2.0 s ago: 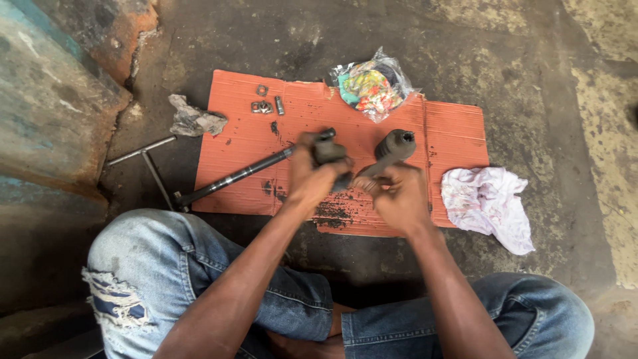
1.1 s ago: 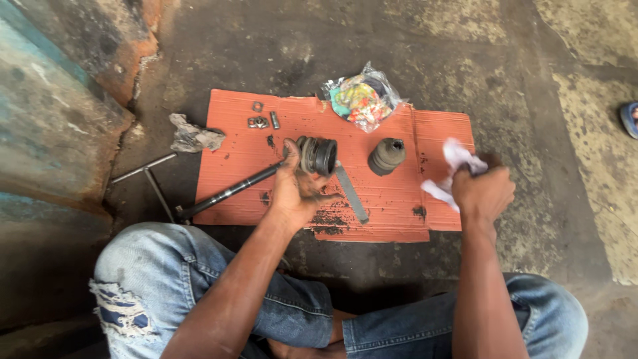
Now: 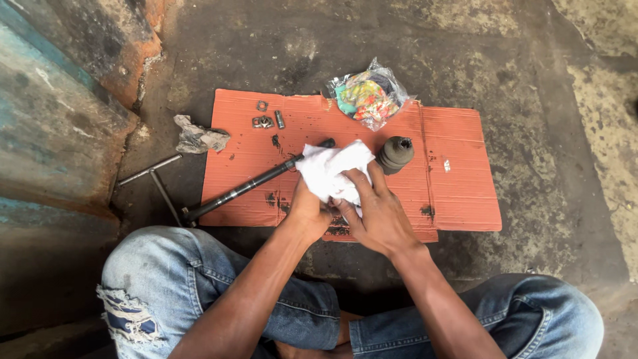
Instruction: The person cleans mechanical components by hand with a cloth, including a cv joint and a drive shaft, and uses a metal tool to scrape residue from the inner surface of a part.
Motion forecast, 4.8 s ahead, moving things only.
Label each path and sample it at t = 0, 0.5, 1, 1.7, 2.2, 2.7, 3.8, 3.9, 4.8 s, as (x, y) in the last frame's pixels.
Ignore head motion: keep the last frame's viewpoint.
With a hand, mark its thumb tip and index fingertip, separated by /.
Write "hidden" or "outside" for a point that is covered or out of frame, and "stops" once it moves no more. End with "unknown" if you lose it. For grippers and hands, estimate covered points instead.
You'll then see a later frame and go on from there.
CV joint with ribbed rubber boot: (326, 164) (339, 167) (360, 190) (328, 167) (346, 177) (313, 162) (354, 169) (355, 175) (339, 171)
white cloth: (334, 172) (370, 177) (370, 235) (360, 186) (366, 209) (358, 174) (372, 206) (367, 212) (397, 186)
left hand: (326, 154)/(340, 158) (360, 179)/(363, 167) (376, 210)/(377, 180) (348, 164)/(337, 153) (369, 195)/(359, 168) (332, 171)/(322, 146) (372, 178)/(374, 170) (379, 188)/(372, 168) (317, 154)/(341, 147)
right hand: (340, 206)/(349, 175) (366, 197)/(383, 165) (370, 167)/(348, 177) (351, 188)/(360, 176) (377, 158)/(358, 162) (338, 189)/(335, 178) (376, 198)/(378, 193) (376, 200)/(378, 208) (413, 174)/(409, 164)

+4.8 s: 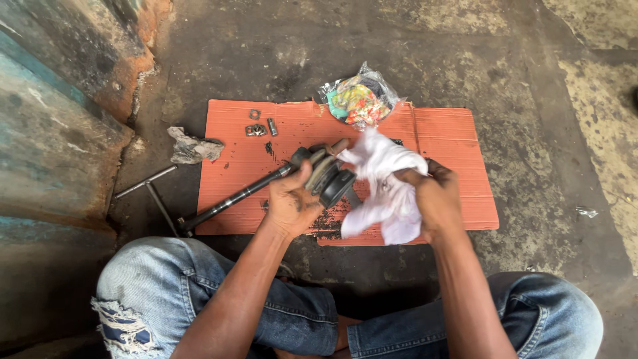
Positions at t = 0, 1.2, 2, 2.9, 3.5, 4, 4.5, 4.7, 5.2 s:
CV joint with ribbed rubber boot: (325, 176) (343, 185) (355, 188) (345, 186) (349, 187) (353, 205) (349, 204) (343, 203) (345, 197)
white cloth: (385, 187) (359, 220) (355, 225) (370, 198) (369, 198) (372, 207) (349, 232) (350, 214) (355, 206)
left hand: (302, 159)/(327, 151) (355, 197)/(357, 173) (350, 194)/(358, 163) (347, 180)/(351, 168) (345, 176)/(358, 176) (358, 178)/(350, 192) (342, 181)/(342, 180) (334, 173)/(335, 187) (342, 173)/(342, 194)
right hand: (400, 176)/(396, 166) (374, 203)/(365, 180) (386, 176)/(360, 173) (381, 190)/(368, 181) (372, 200)/(376, 183) (382, 198)/(372, 187) (367, 187)/(357, 186) (353, 206)/(357, 192) (355, 215)/(360, 199)

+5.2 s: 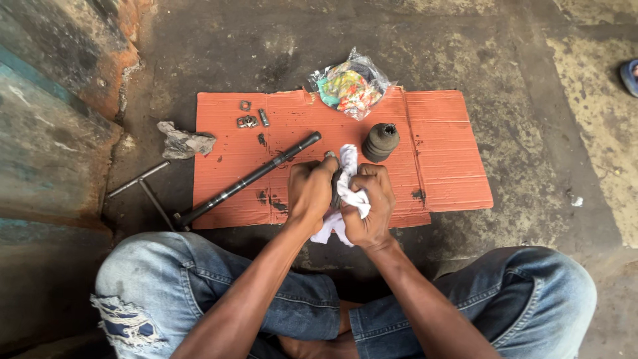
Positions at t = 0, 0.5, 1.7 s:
CV joint with ribbed rubber boot: (336, 186) (345, 202) (333, 191)
white cloth: (346, 194) (342, 233) (345, 194)
left hand: (332, 162)/(333, 183) (343, 180)/(339, 181) (328, 158)/(328, 175)
right hand: (346, 203)/(351, 187) (359, 179)/(337, 191) (347, 196)/(349, 181)

